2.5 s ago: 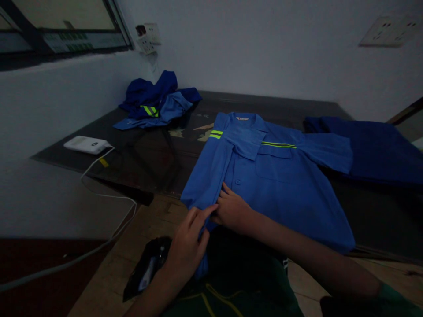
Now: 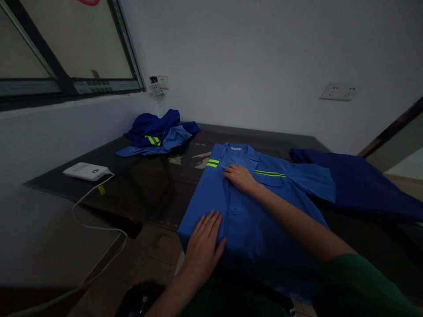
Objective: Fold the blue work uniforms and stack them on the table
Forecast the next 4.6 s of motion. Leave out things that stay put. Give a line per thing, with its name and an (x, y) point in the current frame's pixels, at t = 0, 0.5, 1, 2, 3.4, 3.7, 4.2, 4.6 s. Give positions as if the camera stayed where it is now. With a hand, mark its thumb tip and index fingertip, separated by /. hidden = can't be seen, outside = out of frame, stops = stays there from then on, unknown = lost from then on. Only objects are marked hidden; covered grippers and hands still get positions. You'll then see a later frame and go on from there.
light blue work shirt: (252, 207) (254, 208) (249, 204) (246, 198) (246, 199) stops
left hand: (222, 239)/(225, 219) (230, 246)/(239, 219) (231, 176)/(234, 174) (230, 170)/(234, 165) (230, 171)/(231, 172) (231, 172)/(232, 173) (231, 176)/(234, 164) (226, 172)/(228, 161)
right hand: (228, 177)/(226, 177) (234, 175)/(231, 176) (236, 179)/(234, 177) (233, 178)/(230, 172) (233, 173)/(232, 173) (236, 185)/(233, 181) (239, 180)/(233, 178) (229, 173)/(231, 175)

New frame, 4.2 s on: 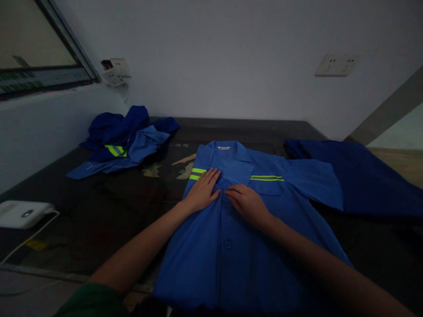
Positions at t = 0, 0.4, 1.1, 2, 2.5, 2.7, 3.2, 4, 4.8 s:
light blue work shirt: (240, 222) (239, 222) (240, 220) (241, 222) (240, 221) (240, 220) (242, 220) (241, 221) (246, 229)
left hand: (220, 191)/(222, 174) (213, 184)/(214, 169) (215, 157)/(211, 150) (204, 147)/(201, 141) (213, 164)/(209, 155) (213, 161)/(208, 153) (211, 159)/(208, 149) (211, 160)/(209, 151) (340, 215)/(353, 191)
right hand: (229, 198)/(222, 194) (217, 186)/(220, 188) (215, 190)/(217, 192) (220, 189)/(222, 189) (211, 209)/(211, 192) (212, 205)/(210, 190) (213, 205)/(211, 189) (220, 202)/(216, 189) outside

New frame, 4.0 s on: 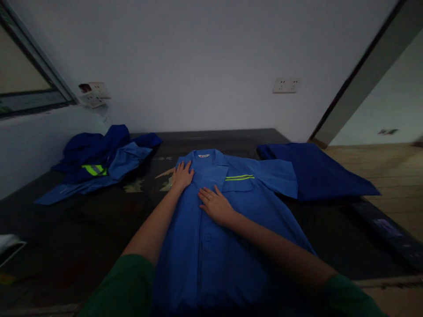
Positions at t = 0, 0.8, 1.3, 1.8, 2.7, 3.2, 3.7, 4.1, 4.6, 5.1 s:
light blue work shirt: (223, 222) (227, 229) (232, 237) (217, 241) (208, 224) (206, 223) (206, 206) (206, 208) (205, 209) (202, 210)
left hand: (192, 169)/(190, 161) (299, 203)/(306, 181) (278, 173)/(281, 159) (204, 158)/(207, 145) (182, 185)/(185, 172) (193, 193)/(203, 179) (187, 187)/(198, 178) (186, 187)/(197, 182) (191, 191)/(200, 184) (194, 191)/(201, 183)
right hand: (201, 206)/(196, 195) outside/(339, 315) outside/(302, 299) unknown

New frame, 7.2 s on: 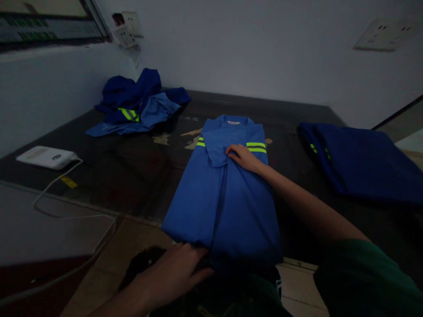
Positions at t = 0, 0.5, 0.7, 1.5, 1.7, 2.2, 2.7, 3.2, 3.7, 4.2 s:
light blue work shirt: (225, 185) (225, 195) stops
left hand: (212, 269)/(213, 260) (220, 285)/(222, 286) (208, 275)/(209, 269) (216, 286)/(213, 285) (215, 270)/(213, 273) (225, 307)/(227, 309) (214, 271)/(218, 269) (206, 249)/(204, 255) (205, 244)/(204, 245) (203, 256)/(202, 266)
right hand: (229, 155)/(226, 155) (230, 153)/(227, 152) (231, 153)/(227, 152) (230, 154)/(226, 153) (230, 154)/(227, 153) (230, 153)/(226, 153) (229, 152)/(226, 153) (226, 160)/(221, 158) (220, 172)/(220, 174) (222, 169)/(221, 172)

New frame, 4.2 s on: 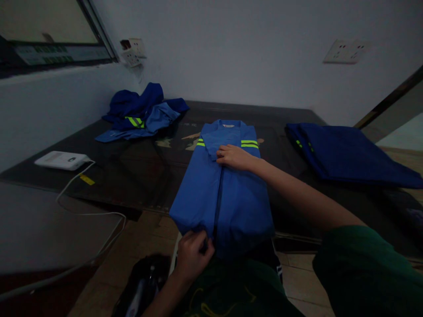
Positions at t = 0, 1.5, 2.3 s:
left hand: (207, 237)/(207, 247) (226, 227)/(231, 202) (191, 234)/(186, 222)
right hand: (220, 163)/(220, 166) (217, 151)/(216, 144) (279, 268)/(269, 259)

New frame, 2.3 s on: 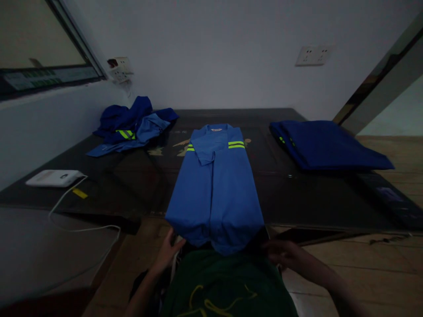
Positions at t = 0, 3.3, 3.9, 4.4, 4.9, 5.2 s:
light blue work shirt: (214, 183) (230, 182) (231, 183) (231, 183) (229, 174) (228, 174)
left hand: (186, 236)/(181, 226) (200, 143)/(200, 143) (220, 152)/(222, 145) (216, 155)/(212, 146) (214, 146)/(211, 139) (228, 168)/(229, 159)
right hand: (268, 255)/(261, 249) (252, 140)/(250, 138) (231, 152)/(230, 145) (237, 155)/(240, 146) (235, 147)/(239, 140) (232, 165)/(231, 156)

